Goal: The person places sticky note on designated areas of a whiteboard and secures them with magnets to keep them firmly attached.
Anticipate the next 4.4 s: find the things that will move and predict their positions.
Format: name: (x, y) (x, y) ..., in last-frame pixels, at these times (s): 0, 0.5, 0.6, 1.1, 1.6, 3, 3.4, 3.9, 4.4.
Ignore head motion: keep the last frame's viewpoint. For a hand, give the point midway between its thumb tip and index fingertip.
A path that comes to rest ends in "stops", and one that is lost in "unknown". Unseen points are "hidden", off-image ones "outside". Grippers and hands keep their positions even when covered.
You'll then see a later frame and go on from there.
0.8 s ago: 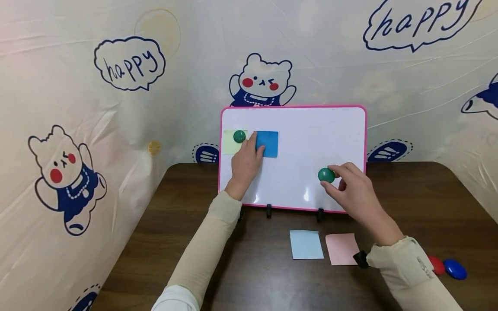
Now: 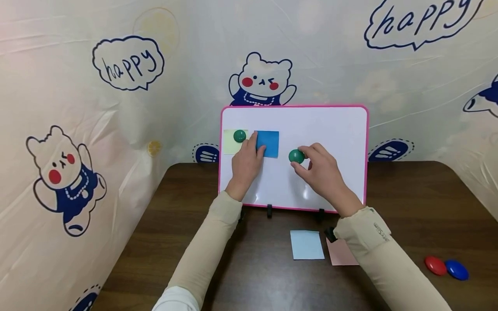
green round magnet: (296, 156) (282, 149) (280, 147) (271, 142) (270, 143) (265, 137) stops
left hand: (253, 139) (253, 139) (253, 139) (253, 140) (252, 139) (251, 140) (252, 146) (265, 172) (278, 206)
right hand: (288, 159) (272, 149) (271, 148) (262, 141) (260, 142) (259, 138) (275, 147) (313, 179) (359, 206)

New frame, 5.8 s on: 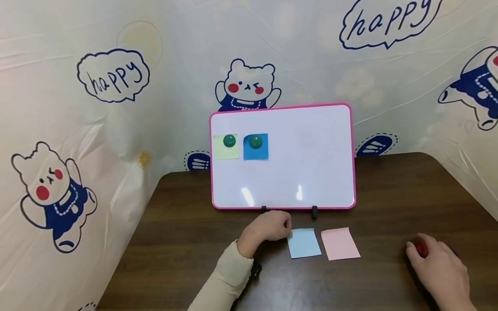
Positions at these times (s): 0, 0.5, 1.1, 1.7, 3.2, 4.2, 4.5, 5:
light blue sticky note: (303, 243) (305, 244) (301, 247) (300, 246) (303, 223) (300, 184) (300, 177) (296, 158)
red round magnet: (421, 249) (428, 254) (428, 258) (423, 258) stops
left hand: (282, 234) (279, 234) (277, 233) (276, 231) (282, 209) (279, 171) (278, 164) (275, 147)
right hand: (409, 240) (417, 246) (421, 259) (418, 259) stops

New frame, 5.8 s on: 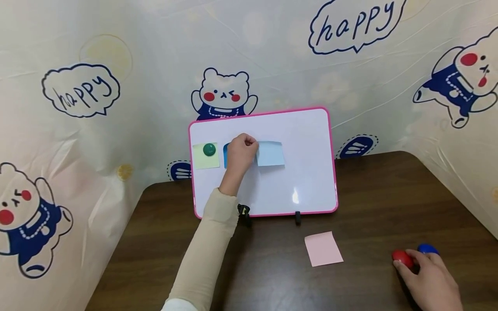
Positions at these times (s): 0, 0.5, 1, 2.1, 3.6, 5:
red round magnet: (402, 259) (403, 259) (403, 258) (402, 259) (366, 233) (284, 161)
left hand: (248, 144) (248, 144) (248, 143) (254, 150) (257, 151) (258, 153)
right hand: (396, 259) (395, 258) (395, 258) (395, 259) (356, 234) (276, 163)

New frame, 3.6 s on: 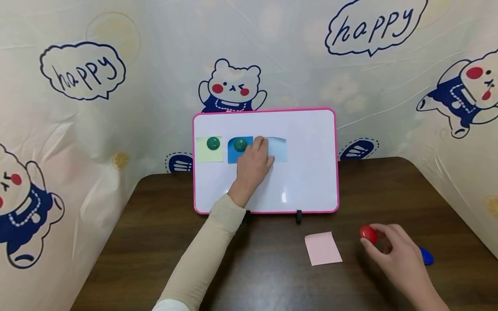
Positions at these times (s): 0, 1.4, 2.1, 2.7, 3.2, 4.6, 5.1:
red round magnet: (369, 234) (291, 160) (280, 145) (275, 143) stops
left hand: (263, 148) (264, 150) (263, 151) (263, 151) (263, 152) (290, 203) (304, 240)
right hand: (358, 235) (283, 162) (271, 145) (268, 144) (267, 145) (359, 199) (412, 232)

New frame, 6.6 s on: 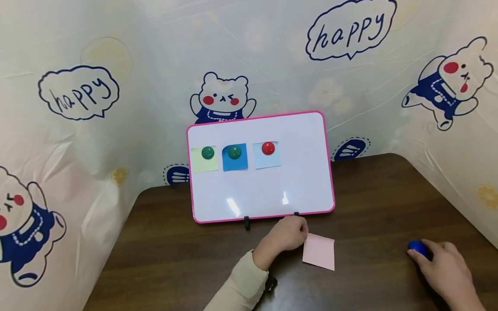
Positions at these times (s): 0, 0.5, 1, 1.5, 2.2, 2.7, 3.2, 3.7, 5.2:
pink sticky note: (319, 251) (320, 244) (321, 229) (318, 214) (314, 195) (315, 188) (313, 177) (310, 168) (306, 150)
left hand: (299, 235) (300, 229) (299, 217) (295, 203) (289, 185) (289, 178) (286, 167) (284, 157) (279, 146)

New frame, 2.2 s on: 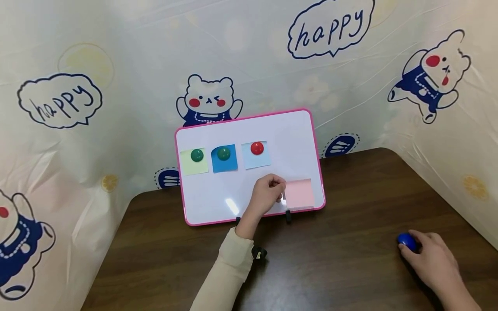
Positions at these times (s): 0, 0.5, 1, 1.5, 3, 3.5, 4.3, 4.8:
pink sticky note: (300, 194) (299, 186) (296, 175) (293, 166) (290, 150) stops
blue round magnet: (407, 242) (405, 241) (405, 242) (405, 241) (405, 241) (405, 241) (388, 228) (357, 202)
left hand: (278, 185) (278, 177) (274, 166) (272, 156) (267, 146) (266, 146) (267, 146) (270, 147)
right hand: (399, 238) (398, 239) (398, 239) (399, 238) (398, 239) (397, 239) (380, 229) (348, 203)

